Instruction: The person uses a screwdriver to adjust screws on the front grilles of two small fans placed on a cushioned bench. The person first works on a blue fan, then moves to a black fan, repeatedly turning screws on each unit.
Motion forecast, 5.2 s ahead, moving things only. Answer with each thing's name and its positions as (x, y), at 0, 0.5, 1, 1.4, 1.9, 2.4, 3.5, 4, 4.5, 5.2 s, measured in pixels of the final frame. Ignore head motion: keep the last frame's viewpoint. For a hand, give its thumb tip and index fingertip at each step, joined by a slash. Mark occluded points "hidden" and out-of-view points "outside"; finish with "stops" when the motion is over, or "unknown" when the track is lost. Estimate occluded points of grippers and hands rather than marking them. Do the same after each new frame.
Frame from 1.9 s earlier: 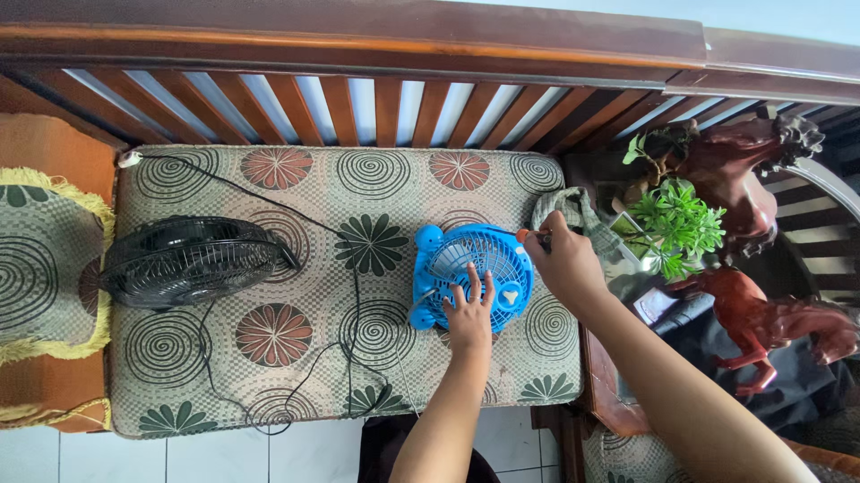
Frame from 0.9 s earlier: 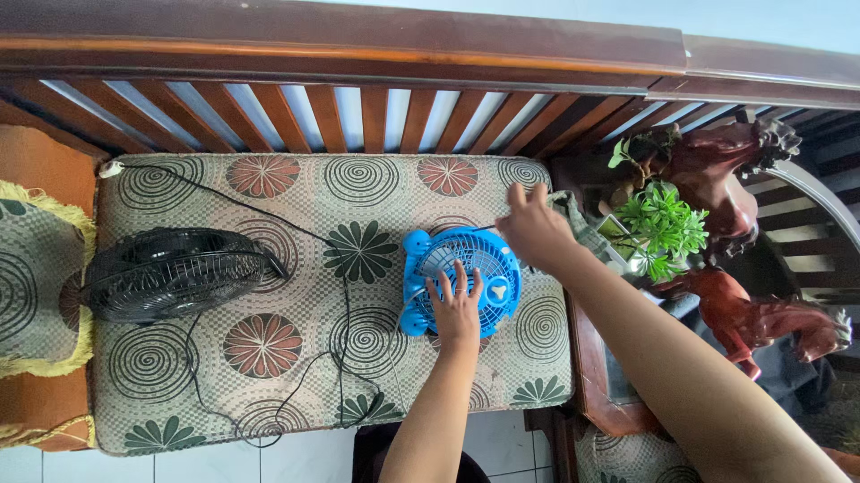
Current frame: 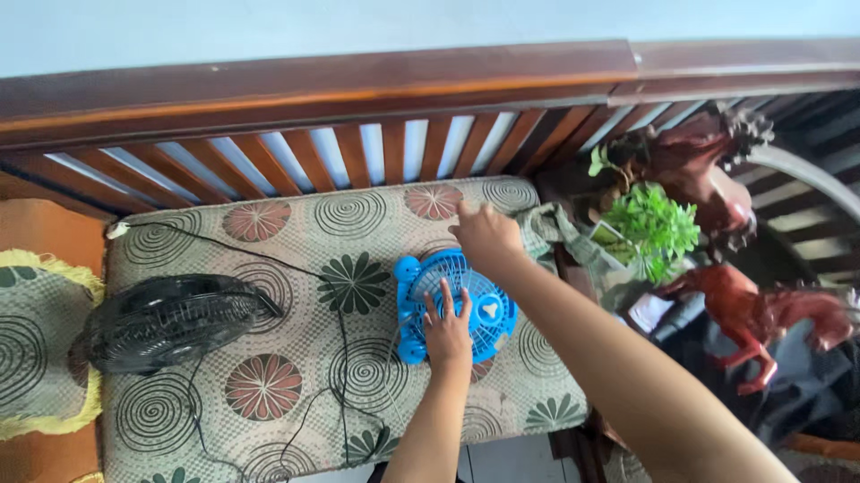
right hand: (453, 234)/(464, 211) (473, 242)/(469, 208) (477, 230)/(491, 208) (473, 234)/(483, 209) (470, 238)/(487, 226) (475, 243)/(478, 208) (450, 231)/(469, 198) (480, 243)/(459, 224) (464, 235)/(454, 218) (489, 224)/(494, 214)

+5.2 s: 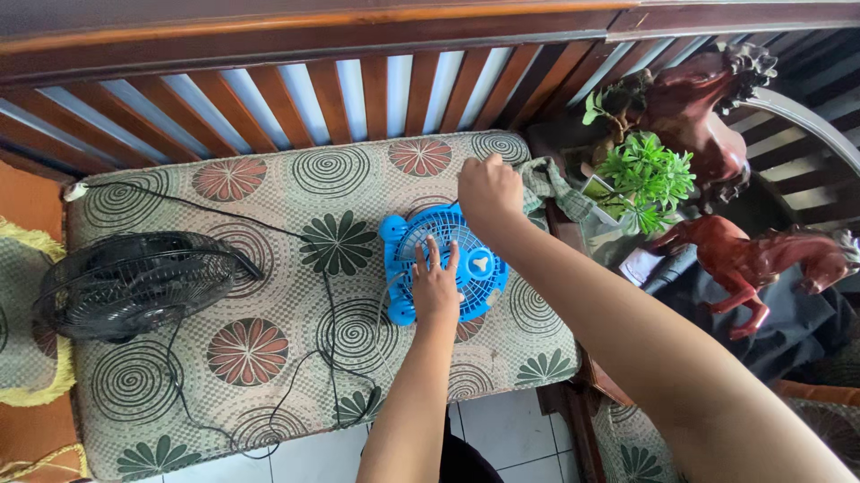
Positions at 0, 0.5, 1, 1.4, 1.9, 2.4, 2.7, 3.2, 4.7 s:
left hand: (459, 295)/(453, 240) (457, 295)/(451, 240) (455, 294)/(450, 240) (455, 294)/(449, 241) (454, 293)/(449, 239) (454, 295)/(448, 242) (451, 285)/(451, 239) (456, 294)/(452, 245) (444, 278)/(451, 245)
right hand: (475, 183)/(480, 172) (460, 178)/(480, 163) (449, 179)/(447, 151) (447, 187)/(459, 176) (448, 205)/(466, 189) (474, 187)/(493, 150) (471, 197)/(456, 177) (456, 190)/(471, 142) (447, 198)/(458, 164)

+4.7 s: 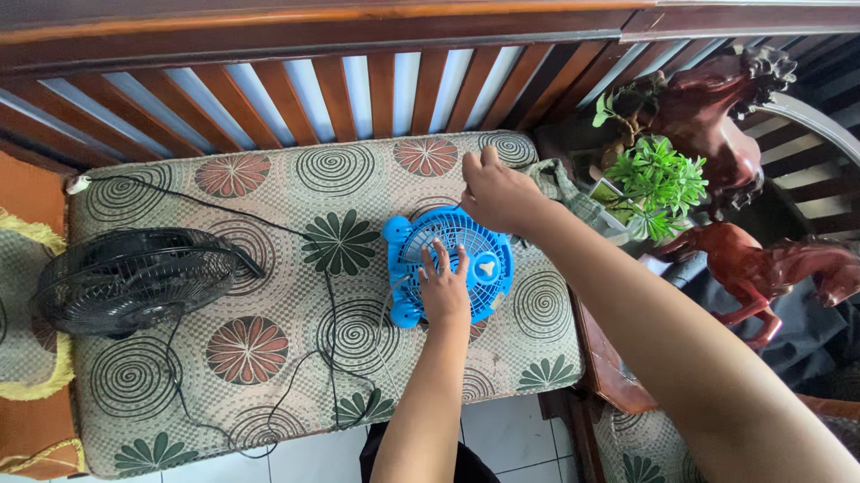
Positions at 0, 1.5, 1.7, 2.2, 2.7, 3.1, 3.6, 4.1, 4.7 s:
right hand: (457, 197)/(470, 164) (471, 192)/(493, 182) (472, 218)/(481, 177) (461, 199)/(467, 167) (456, 194)/(489, 180) (488, 207)/(476, 195) (467, 210)/(460, 175) (467, 191)/(485, 183) (455, 199)/(478, 171)

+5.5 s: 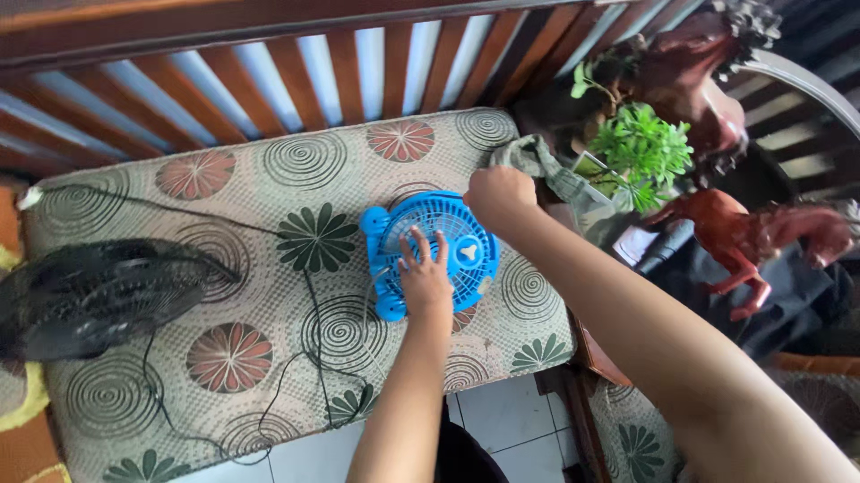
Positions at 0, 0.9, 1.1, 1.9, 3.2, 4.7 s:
small blue plastic fan: (433, 255) (434, 245) (429, 240) (440, 238) (441, 226) (425, 236)
orange and black screwdriver: (468, 197) (488, 233) (488, 241) (494, 225) stops
left hand: (441, 281)/(438, 233) (443, 286)/(418, 230) (451, 266)/(406, 216) (458, 284)/(449, 238) (460, 260)/(451, 222) (427, 260)/(445, 227)
right hand: (469, 201)/(487, 196) (506, 252)/(513, 239) (506, 258)/(507, 258) (536, 324)/(533, 323) (600, 277)/(599, 279) (476, 280)/(477, 276)

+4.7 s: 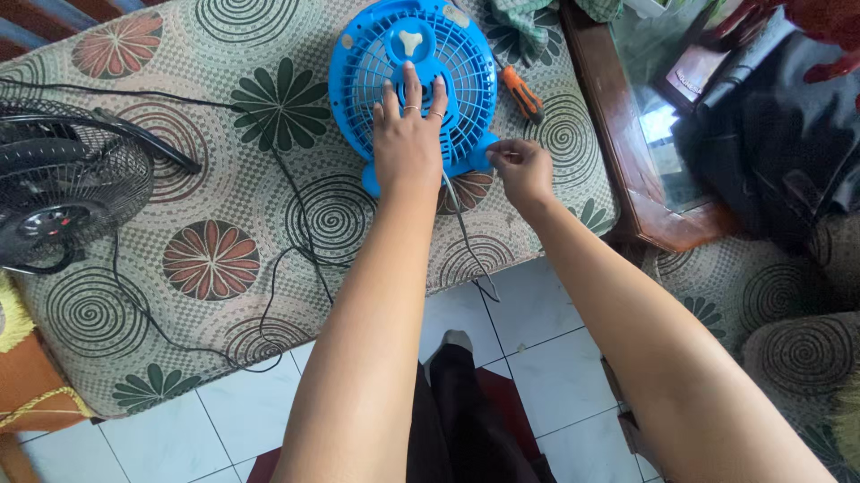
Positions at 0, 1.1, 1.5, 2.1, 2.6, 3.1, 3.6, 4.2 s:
small blue plastic fan: (413, 91) (421, 77) (416, 86) (417, 88) (416, 92) (415, 94) (418, 81) (418, 66)
orange and black screwdriver: (511, 78) (529, 62) (637, 144) (581, 163) (579, 159) (558, 163) (541, 150) (510, 132)
left hand: (419, 126)/(438, 73) (428, 128)/(444, 75) (429, 130)/(442, 77) (429, 134)/(443, 78) (430, 135)/(442, 81) (430, 139)/(445, 83) (430, 155)/(445, 77) (425, 166)/(437, 119)
right hand: (492, 155)/(493, 149) (533, 106)/(545, 93) (695, 163)/(704, 135) (614, 179)/(621, 150) (619, 171)/(627, 144) (577, 181)/(590, 146) (529, 168)/(550, 134) (530, 141)/(532, 132)

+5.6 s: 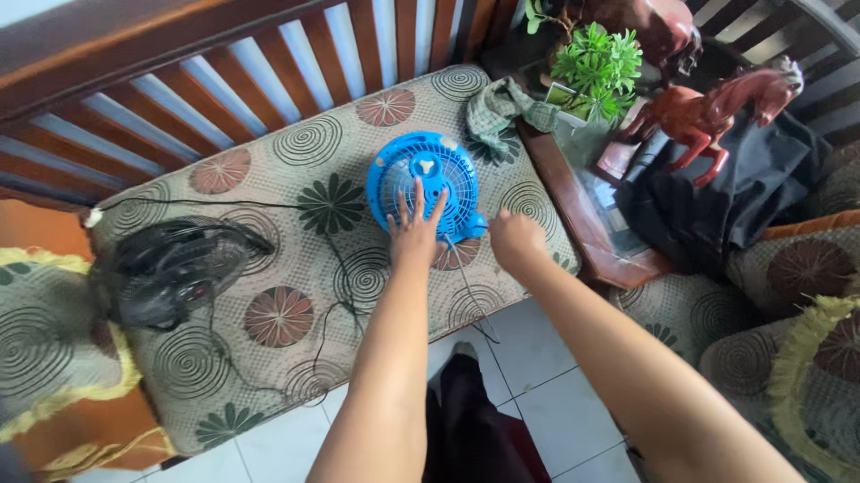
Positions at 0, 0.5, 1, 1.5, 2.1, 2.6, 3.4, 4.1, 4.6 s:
left hand: (440, 249)/(444, 196) (415, 230)/(438, 196) (427, 232)/(444, 195) (430, 224)/(442, 189) (427, 213)/(439, 184) (428, 212)/(436, 184) (424, 224)/(436, 184) stops
right hand: (491, 228)/(502, 226) (493, 227)/(504, 213) (490, 241)/(501, 216) (494, 237)/(506, 219) (485, 232)/(503, 214) (493, 231)/(511, 198) (488, 233)/(506, 234) (488, 236)/(516, 236) (479, 242)/(489, 218)

